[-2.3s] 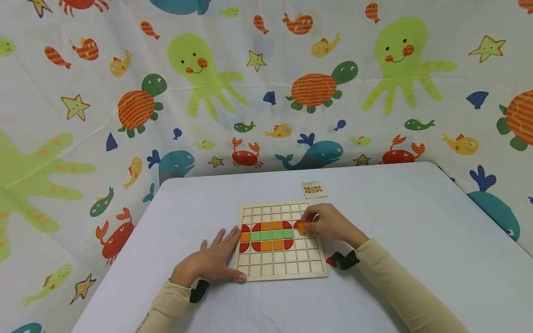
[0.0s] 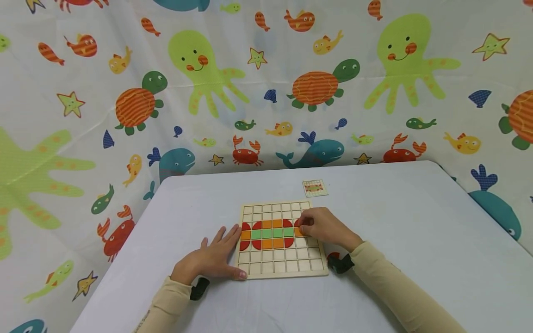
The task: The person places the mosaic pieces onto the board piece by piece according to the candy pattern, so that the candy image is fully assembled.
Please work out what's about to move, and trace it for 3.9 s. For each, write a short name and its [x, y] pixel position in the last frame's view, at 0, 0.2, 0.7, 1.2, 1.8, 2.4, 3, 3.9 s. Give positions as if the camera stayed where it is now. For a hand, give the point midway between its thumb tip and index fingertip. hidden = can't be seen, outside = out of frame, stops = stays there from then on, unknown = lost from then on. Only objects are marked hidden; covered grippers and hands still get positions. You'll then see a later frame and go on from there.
red quarter-circle mosaic tile: [334, 256] [334, 256] [334, 256] [334, 256] [332, 254] [326, 240] [305, 235] [301, 242]
right hand: [295, 229] [297, 227] [310, 236] [324, 261] [327, 257] [318, 240] [301, 235] [297, 240]

